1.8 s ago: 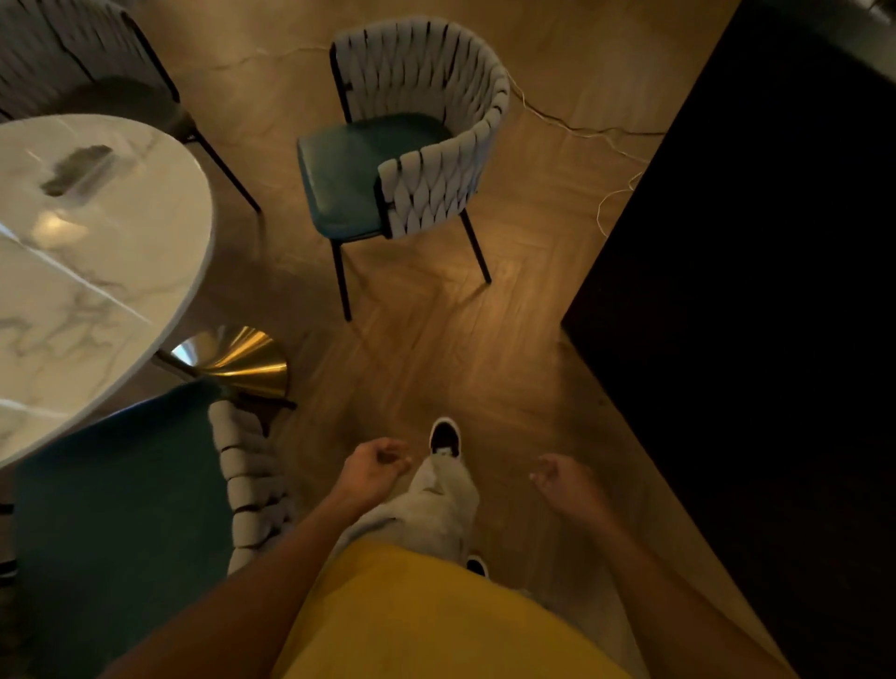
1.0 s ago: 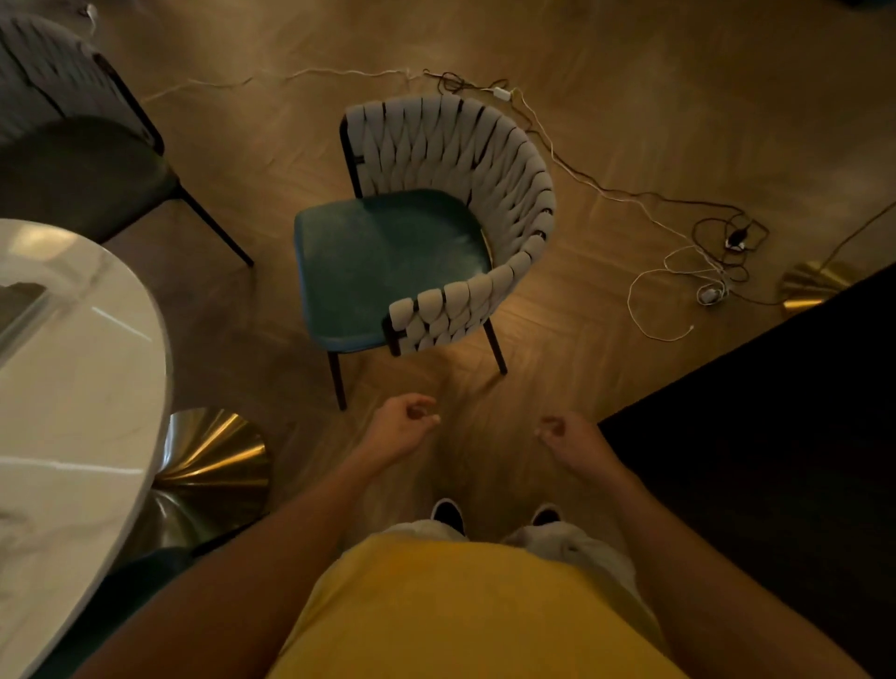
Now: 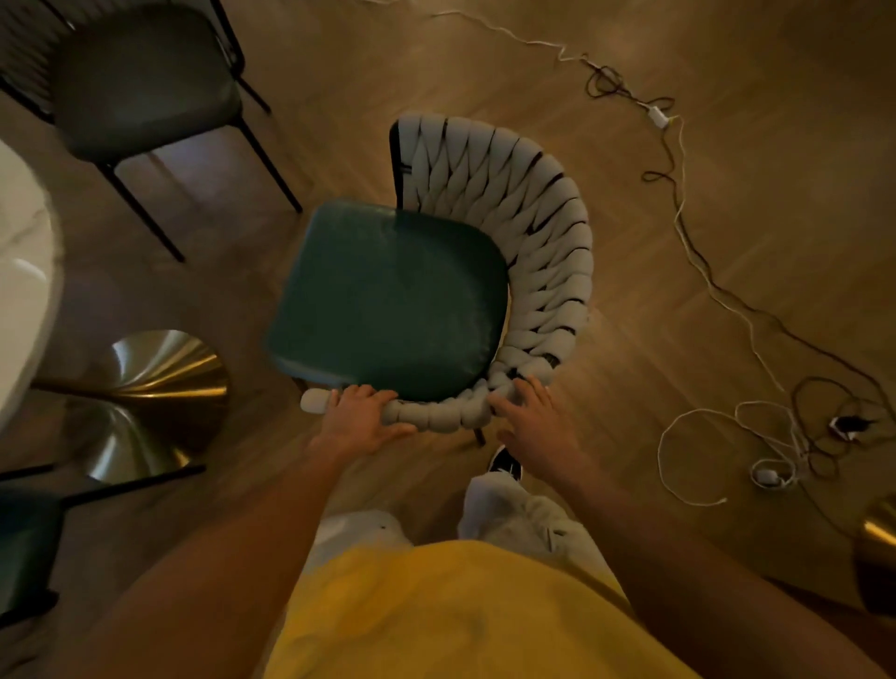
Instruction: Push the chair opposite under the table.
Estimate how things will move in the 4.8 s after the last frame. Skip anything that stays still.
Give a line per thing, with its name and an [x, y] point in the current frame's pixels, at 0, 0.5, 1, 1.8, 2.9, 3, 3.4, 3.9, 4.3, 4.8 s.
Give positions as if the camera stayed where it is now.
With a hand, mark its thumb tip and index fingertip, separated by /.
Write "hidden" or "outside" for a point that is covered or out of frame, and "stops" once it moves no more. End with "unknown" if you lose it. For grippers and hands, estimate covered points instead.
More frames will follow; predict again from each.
green-seat woven chair: [437, 287] [422, 310] [405, 338] [397, 345] [407, 365] [409, 364] [372, 368] [322, 374] [280, 374] [274, 377]
left hand: [417, 423]/[396, 394] [398, 463]/[381, 430] [422, 503]/[384, 464] [542, 415]/[500, 423] [565, 427]/[519, 444] [561, 427]/[516, 443] [512, 425]/[473, 442] [436, 434]/[396, 452] [367, 432]/[330, 448] [365, 429]/[330, 444]
right hand: [497, 426]/[487, 393] [501, 452]/[473, 434] [499, 461]/[487, 443] [558, 355]/[528, 327] [576, 362]/[528, 283] [574, 363]/[524, 284] [530, 358]/[478, 284] [456, 366]/[407, 292] [393, 363]/[350, 288] [385, 360]/[349, 285]

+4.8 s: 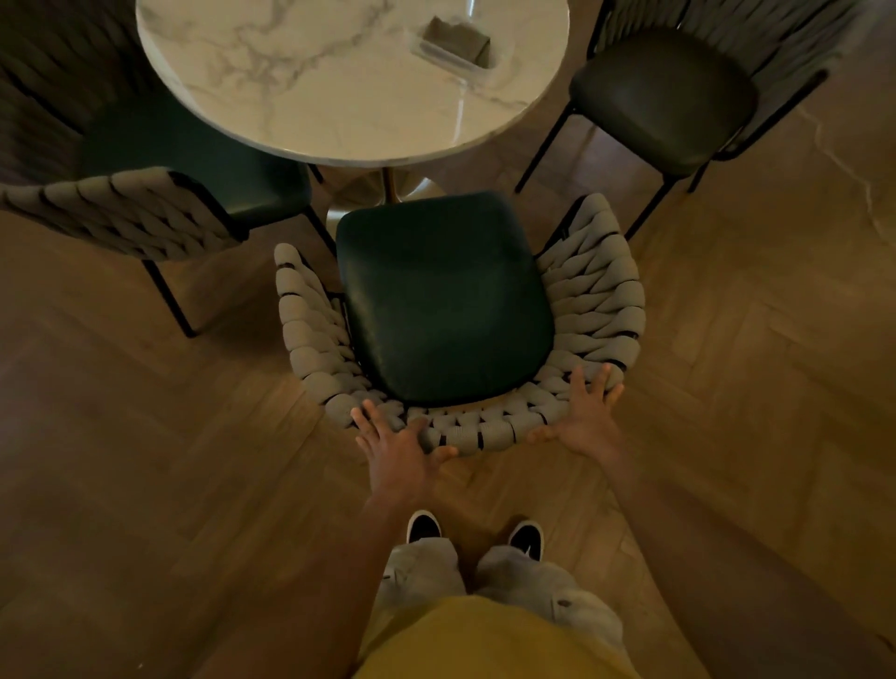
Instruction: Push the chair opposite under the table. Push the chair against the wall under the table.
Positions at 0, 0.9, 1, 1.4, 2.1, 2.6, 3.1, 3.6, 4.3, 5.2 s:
green-seat woven chair: [455, 319] [550, 231] stops
dark olive-seat woven chair: [686, 84] [686, 84] [686, 84] [686, 84] [686, 84] [686, 84] [686, 84] [679, 71] [648, 59] [648, 65]
left hand: [451, 444]/[424, 413] [681, 385]/[673, 371] [722, 381]/[711, 368] [811, 362]/[798, 354] [833, 225]/[818, 222] outside/[877, 134] [887, 57]/[865, 36] [830, 68]/[812, 51] [768, 68]/[752, 68] [825, 15]/[801, 25]
right hand: [523, 435]/[579, 366] [754, 443]/[752, 439] [796, 449]/[790, 442] [887, 431]/[877, 427] outside outside outside outside/[889, 54] [833, 11]/[811, 5] outside/[787, 1]

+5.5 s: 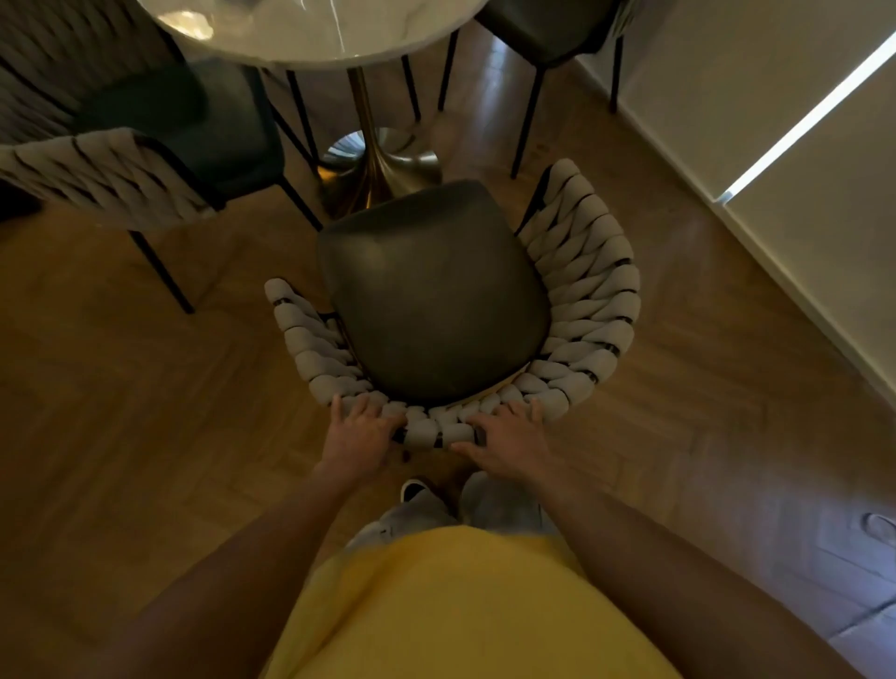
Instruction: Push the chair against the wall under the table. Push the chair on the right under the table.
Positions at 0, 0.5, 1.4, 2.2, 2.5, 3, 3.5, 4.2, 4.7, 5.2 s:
dark olive-seat woven chair: [451, 305] [444, 318] [461, 273] [441, 256] [437, 247] [427, 232] [428, 232] [393, 227] stops
left hand: [396, 437]/[408, 407] [440, 430]/[369, 394] [503, 342]/[423, 323] [475, 307]/[404, 286] [461, 290]/[394, 269] [446, 259]/[380, 241] [444, 256]/[388, 253] [550, 203]/[538, 198] [700, 128]/[683, 129] [709, 59]/[694, 64]
right hand: [453, 442]/[468, 418] [543, 408]/[547, 371] [583, 313]/[603, 257] [551, 277]/[573, 228] [540, 264]/[561, 216] [520, 238]/[544, 186] [519, 239]/[522, 197] [615, 185]/[609, 183] [774, 135]/[767, 138] [795, 68]/[789, 73]

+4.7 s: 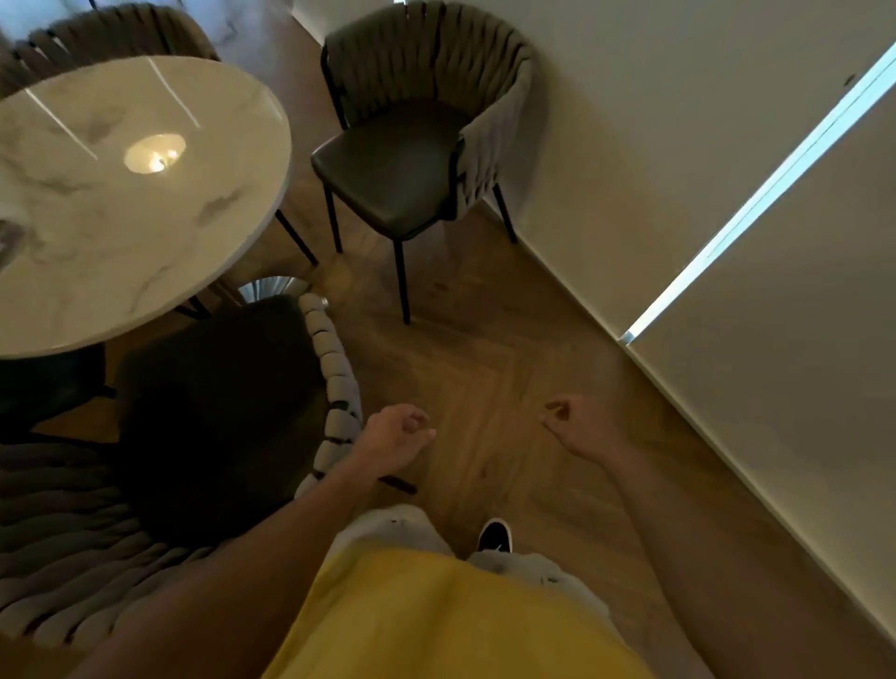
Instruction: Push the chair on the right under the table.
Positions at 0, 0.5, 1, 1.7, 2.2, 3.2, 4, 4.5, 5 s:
dark olive-seat woven chair: [420, 140] [420, 140] [420, 140] [430, 120] [428, 127] [426, 148] [424, 140] [419, 154] [420, 163]
left hand: [433, 429]/[428, 417] [477, 309]/[471, 305] [465, 180]/[460, 181] [481, 124]/[469, 113] [487, 124]/[478, 120] [454, 173]/[453, 164] [516, 132]/[494, 154] [504, 159]/[482, 179] [515, 125]/[472, 165]
right hand: [540, 416]/[545, 405] [579, 311]/[581, 308] [538, 172]/[541, 173] [508, 100]/[497, 83] [506, 100]/[495, 100] [487, 151]/[483, 150] [524, 117]/[510, 114] [513, 121]/[507, 127] [491, 85]/[491, 57]

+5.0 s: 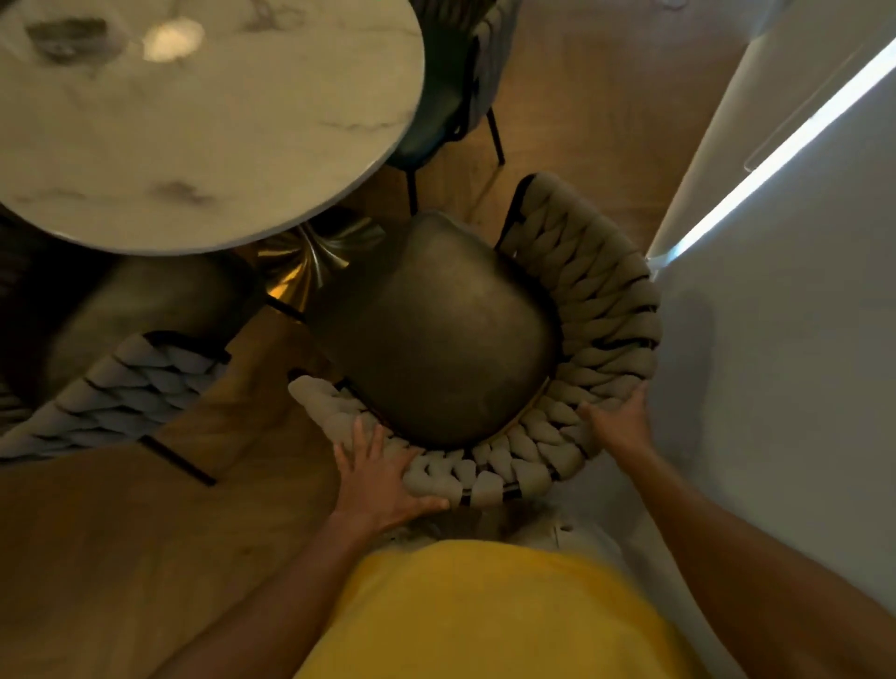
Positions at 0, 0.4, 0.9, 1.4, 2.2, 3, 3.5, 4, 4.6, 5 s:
dark olive-seat woven chair: [469, 343] [474, 322] [458, 306] [466, 310] [470, 296] [461, 296] [461, 296] [461, 296] [475, 278] [484, 273]
left hand: [449, 500]/[419, 439] [465, 467]/[431, 449] [481, 447]/[437, 411] [496, 435]/[407, 412] [505, 412]/[435, 394] [521, 363]/[497, 357] [572, 292]/[554, 292] [590, 246]/[570, 248] [607, 156]/[578, 168] [596, 125]/[564, 134]
right hand: [576, 405]/[642, 376] [586, 386]/[646, 350] [570, 360]/[624, 320] [587, 315]/[608, 262] [598, 294]/[609, 229] [593, 274]/[586, 271] [594, 220]/[577, 226] [630, 170]/[613, 176] [644, 97]/[630, 102] [620, 51]/[608, 58]

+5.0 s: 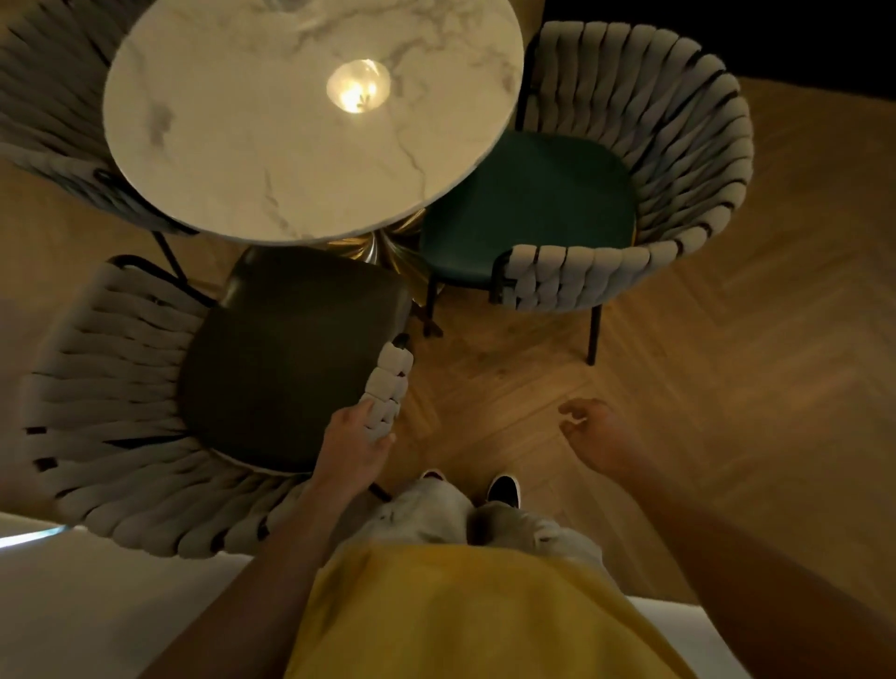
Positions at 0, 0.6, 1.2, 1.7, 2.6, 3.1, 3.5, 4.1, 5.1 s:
left hand: [391, 433]/[373, 400] [405, 341]/[385, 334] [429, 340]/[402, 333] [417, 346]/[402, 333] [404, 358]/[386, 385] [408, 350]/[387, 378] [406, 342]/[389, 372] [415, 352]/[398, 379] [417, 355]/[402, 382]
right hand: [564, 423]/[561, 411] [507, 286]/[500, 276] [508, 261]/[504, 252] [519, 269]/[498, 253] [538, 270]/[525, 256] [539, 272]/[530, 254] [537, 260]/[527, 246] [547, 268]/[534, 252] [546, 271]/[533, 256]

